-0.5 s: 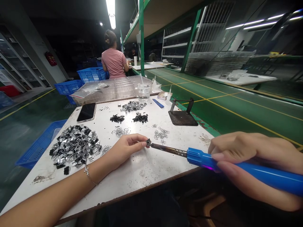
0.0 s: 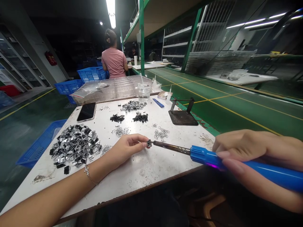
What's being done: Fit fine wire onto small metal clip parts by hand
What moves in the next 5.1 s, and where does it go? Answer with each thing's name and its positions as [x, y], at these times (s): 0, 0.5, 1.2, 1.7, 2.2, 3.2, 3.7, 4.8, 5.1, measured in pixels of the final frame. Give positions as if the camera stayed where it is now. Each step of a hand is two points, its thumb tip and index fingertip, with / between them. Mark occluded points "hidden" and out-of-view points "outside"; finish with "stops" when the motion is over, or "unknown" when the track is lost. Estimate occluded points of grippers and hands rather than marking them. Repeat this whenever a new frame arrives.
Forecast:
blue soldering iron: [210, 158] [210, 159] [207, 160] [200, 137] [198, 127] [192, 126] stops
small black and silver metal clip: [149, 144] [151, 145] [151, 146] [151, 146] [149, 147] [153, 154] [154, 155] [154, 158] [155, 160]
left hand: [148, 144]/[150, 143] [149, 145]/[151, 145] [149, 146]/[151, 145] [149, 146]/[151, 145] [147, 148]/[149, 147] [151, 158]/[154, 153] [154, 160]/[153, 152] [156, 164]/[152, 160] [157, 165]/[154, 163]

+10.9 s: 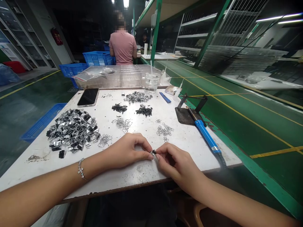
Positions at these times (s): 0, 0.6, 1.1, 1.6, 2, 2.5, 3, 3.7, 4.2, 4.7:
small black and silver metal clip: [154, 153] [153, 152] [154, 152] [159, 158] [157, 155] [157, 156] [157, 156] [156, 154] [155, 151] [154, 155]
left hand: [154, 157]/[152, 154] [154, 156]/[152, 155] [155, 157]/[153, 154] [160, 164]/[158, 160] [157, 161]/[154, 155] [157, 162]/[154, 158] [158, 162]/[156, 158] [160, 162]/[156, 156] [151, 155]/[156, 153] [150, 156]/[152, 161]
right hand: [158, 156]/[157, 159] [158, 155]/[157, 159] [159, 154]/[155, 155] [162, 156]/[157, 156] [163, 159]/[159, 154] [162, 159]/[159, 157] [162, 159]/[161, 159] [160, 156]/[159, 154] [161, 154]/[158, 151] [160, 158]/[162, 160]

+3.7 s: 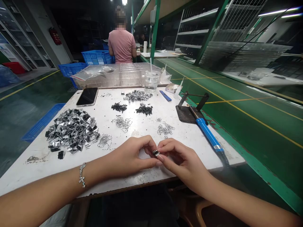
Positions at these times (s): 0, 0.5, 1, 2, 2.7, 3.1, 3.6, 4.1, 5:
small black and silver metal clip: [156, 153] [156, 151] [155, 155] [157, 161] [158, 164] [158, 164] [157, 160] [162, 146] [162, 146]
left hand: [161, 162]/[157, 156] [152, 154]/[157, 152] [150, 156]/[153, 160] [151, 160]/[153, 164] [151, 165]/[152, 170] [152, 166]/[151, 170] [151, 163]/[153, 166] [154, 153]/[159, 144] [133, 119]/[139, 112]
right hand: [160, 155]/[160, 154] [162, 153]/[159, 150] [161, 157]/[163, 160] [161, 163]/[167, 165] [162, 168]/[170, 170] [162, 167]/[172, 170] [161, 165]/[169, 165] [163, 145]/[159, 141] [163, 144]/[160, 139]

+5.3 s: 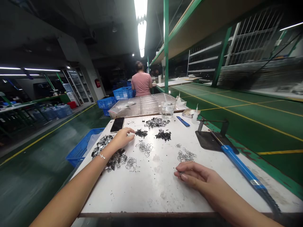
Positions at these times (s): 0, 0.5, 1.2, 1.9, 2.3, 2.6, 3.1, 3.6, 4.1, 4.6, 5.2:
fine bent wire piece: hidden hidden hidden hidden hidden [155, 159] [163, 155] [172, 169] [173, 167] [174, 165] [174, 172]
left hand: [135, 134]/[136, 133] [150, 151]/[146, 149] [150, 155]/[148, 153] [152, 157]/[149, 155] [152, 159]/[153, 158] [157, 163]/[153, 159] [163, 156]/[160, 157] [172, 167]/[172, 172] [172, 168]/[173, 171] [172, 168]/[170, 167] [176, 176]/[172, 177]

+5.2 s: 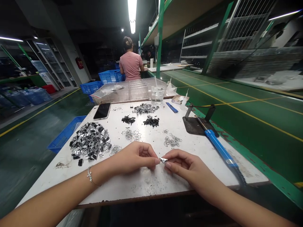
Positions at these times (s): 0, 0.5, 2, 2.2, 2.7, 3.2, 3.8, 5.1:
right hand: [165, 163]/[163, 160] [166, 164]/[163, 162] [166, 165]/[163, 163] [166, 165]/[163, 163] [165, 164]/[163, 164] [165, 164]/[164, 167] [166, 163]/[164, 166] [165, 163]/[163, 164]

